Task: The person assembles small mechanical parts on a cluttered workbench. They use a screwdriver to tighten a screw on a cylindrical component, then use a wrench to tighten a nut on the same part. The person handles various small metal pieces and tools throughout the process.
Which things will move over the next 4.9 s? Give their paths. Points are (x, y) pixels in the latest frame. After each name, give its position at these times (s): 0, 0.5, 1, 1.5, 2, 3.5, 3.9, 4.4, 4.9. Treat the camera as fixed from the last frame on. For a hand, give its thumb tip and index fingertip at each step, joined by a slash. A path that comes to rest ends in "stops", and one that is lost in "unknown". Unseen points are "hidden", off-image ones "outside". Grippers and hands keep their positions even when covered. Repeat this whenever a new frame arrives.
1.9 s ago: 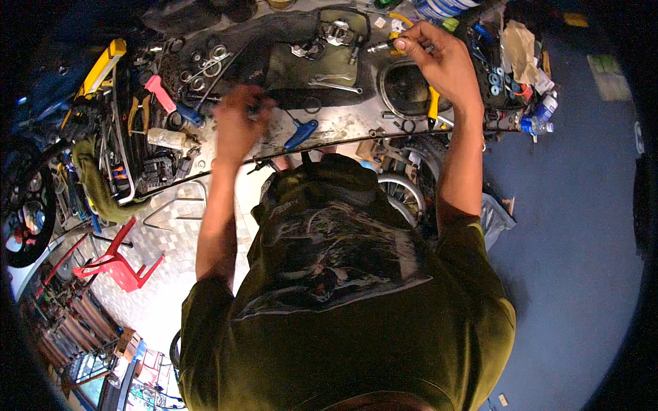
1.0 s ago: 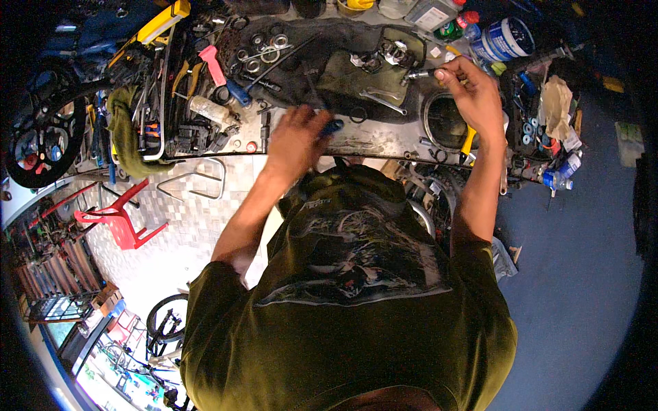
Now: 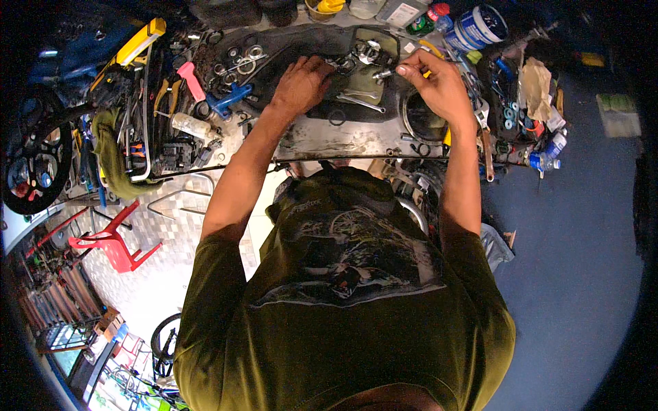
metal pedal spindle: (386, 74) (397, 78) (394, 83) (387, 82) (383, 80) (307, 77) (315, 77) stops
small silver wrench: (362, 103) (362, 103) (362, 103) (362, 103) (362, 103) (362, 103) (362, 103) (362, 103) (349, 100)
green and black cloth: (334, 82) (337, 79) (332, 81) (321, 78) stops
left hand: (324, 81)/(328, 66) (315, 65)/(319, 40) (305, 86)/(306, 68) (310, 115)/(310, 101) (299, 121)/(302, 111) (305, 84)/(301, 72) (318, 79)/(314, 71) (317, 76)/(313, 74) (313, 80)/(308, 75)
right hand: (400, 69)/(408, 67) (412, 74)/(419, 75) (408, 78)/(415, 77) (399, 77)/(405, 77) (393, 75)/(398, 70) (318, 68)/(323, 75) (322, 69)/(327, 74) (327, 70)/(332, 71) (362, 107)/(362, 98)

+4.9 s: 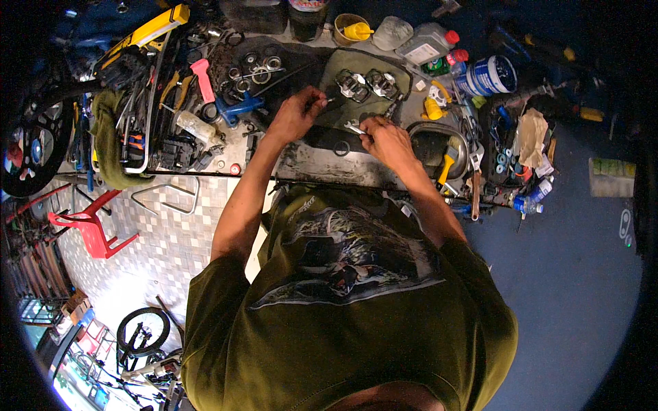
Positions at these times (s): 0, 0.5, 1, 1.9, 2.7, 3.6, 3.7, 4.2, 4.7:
metal pedal spindle: (326, 101) (331, 102) (327, 105) (331, 113) (334, 110) (337, 109) (336, 110) (336, 110) (333, 120)
small silver wrench: (355, 127) (358, 118) (376, 108) (393, 100) stops
small thin metal wrench: (365, 124) (365, 124) (365, 124) (365, 128) (362, 116) (349, 115) (349, 115) hidden hidden
left hand: (325, 103)/(320, 97) (329, 105)/(325, 97) (329, 108)/(324, 99) (332, 119)/(329, 109) (334, 116)/(331, 105) (335, 115)/(333, 103) (335, 115)/(333, 103) (336, 122)/(327, 111) (328, 131)/(324, 129)
right hand: (366, 137)/(368, 128) (356, 116)/(349, 117) (376, 112)/(379, 106) (361, 137)/(367, 128) (359, 122)/(361, 117) (349, 114)/(346, 114) (348, 114)/(346, 112) (346, 115)/(345, 110) (345, 130)/(341, 114)

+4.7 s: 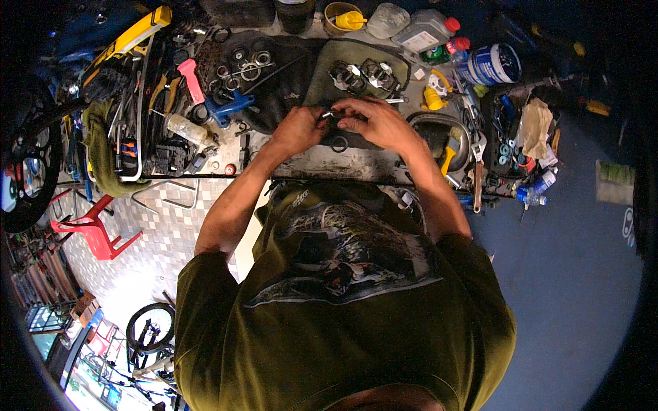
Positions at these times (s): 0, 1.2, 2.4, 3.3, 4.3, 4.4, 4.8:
metal pedal spindle: (328, 114) (330, 105) (327, 104) (323, 101) (317, 100) stops
left hand: (323, 126)/(319, 123) (328, 115)/(325, 99) (321, 113)/(319, 99) (310, 110)/(307, 97) stops
right hand: (340, 125)/(336, 108) (341, 112)/(340, 100) (340, 112)/(337, 98) (339, 103)/(341, 91) (325, 108)/(325, 89) (324, 107)/(324, 90) (327, 105)/(327, 94)

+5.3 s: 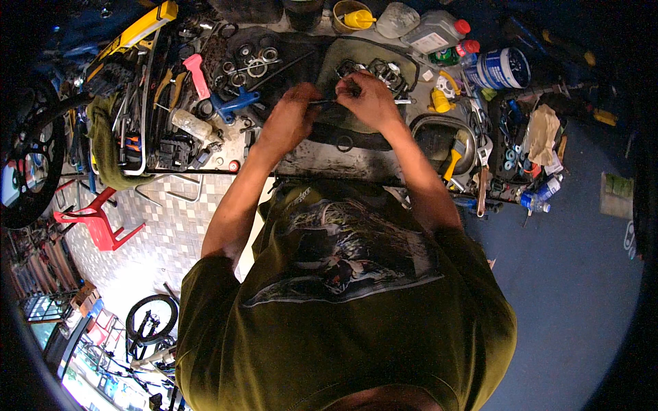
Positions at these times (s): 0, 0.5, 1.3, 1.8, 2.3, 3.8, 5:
left hand: (313, 108)/(315, 96) (317, 106)/(313, 94) (324, 102)/(324, 103) (327, 96)/(321, 93) (315, 87)/(322, 97) (312, 91)/(324, 103) (309, 107)/(321, 93)

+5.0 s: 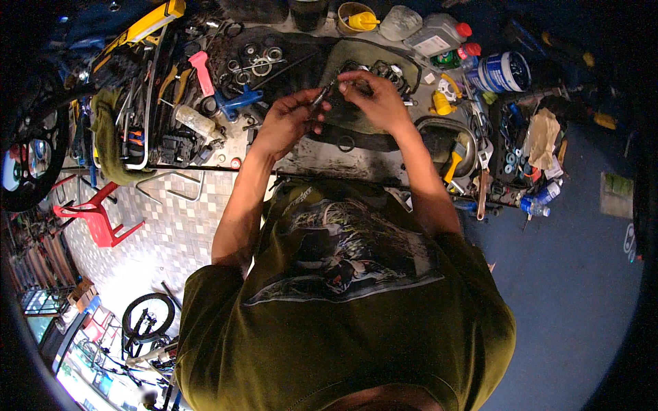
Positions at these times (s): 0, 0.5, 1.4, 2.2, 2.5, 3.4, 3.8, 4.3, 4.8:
metal pedal spindle: (323, 94) (336, 100) (376, 69) (381, 67) (370, 64) (297, 88) (293, 96) (300, 85) (296, 83)
long blue T-handle hex key: (226, 107) (226, 107) hidden (250, 95) (219, 89) (262, 118) (264, 123) (269, 124) (270, 122)
left hand: (313, 107)/(324, 93) (310, 103)/(316, 84) (245, 78)/(237, 67) (245, 73)/(238, 62) (181, 73)/(181, 72) (206, 81)/(204, 76) (218, 82)/(218, 77) (226, 80)/(226, 77) (230, 77)/(230, 74)
right hand: (343, 90)/(343, 81) (346, 86)/(348, 90) (390, 61)/(384, 64) (398, 61)/(394, 66) (388, 58)/(385, 61) (320, 65)/(322, 57) (310, 76)/(312, 67) (312, 62)/(309, 63) (306, 69)/(302, 56)

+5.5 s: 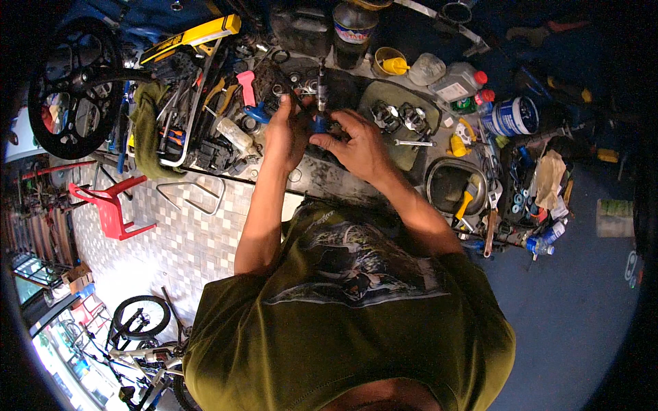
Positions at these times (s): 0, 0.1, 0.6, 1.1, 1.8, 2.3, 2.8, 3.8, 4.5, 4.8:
metal pedal spindle: (322, 86) (322, 87) (298, 93) (322, 112) (325, 129) (317, 128) (320, 134) (321, 142) (320, 132) (318, 127)
long blue T-handle hex key: (320, 124) (320, 124) (315, 143) (293, 139) (296, 151) (293, 155) (289, 158) (281, 160) (276, 142) (278, 134)
small thin metal wrench: hidden hidden hidden hidden hidden (342, 118) (344, 130) (346, 137) (342, 129) (338, 127)
left hand: (282, 92)/(300, 86) (278, 99)/(290, 85) (308, 112)/(318, 102) (310, 132)/(308, 123) (313, 144)/(310, 134) (308, 147)/(304, 142) (303, 154)/(300, 144) (299, 158)/(295, 148) (309, 146)/(291, 141) (304, 138)/(284, 138)
right hand: (311, 140)/(325, 120) (313, 139)/(325, 119) (319, 142)/(329, 117) (349, 108)/(344, 87) (345, 131)/(336, 111) (345, 133)/(333, 111) (352, 148)/(343, 141) (350, 150)/(344, 132) (346, 132)/(340, 147) (343, 127)/(339, 143)

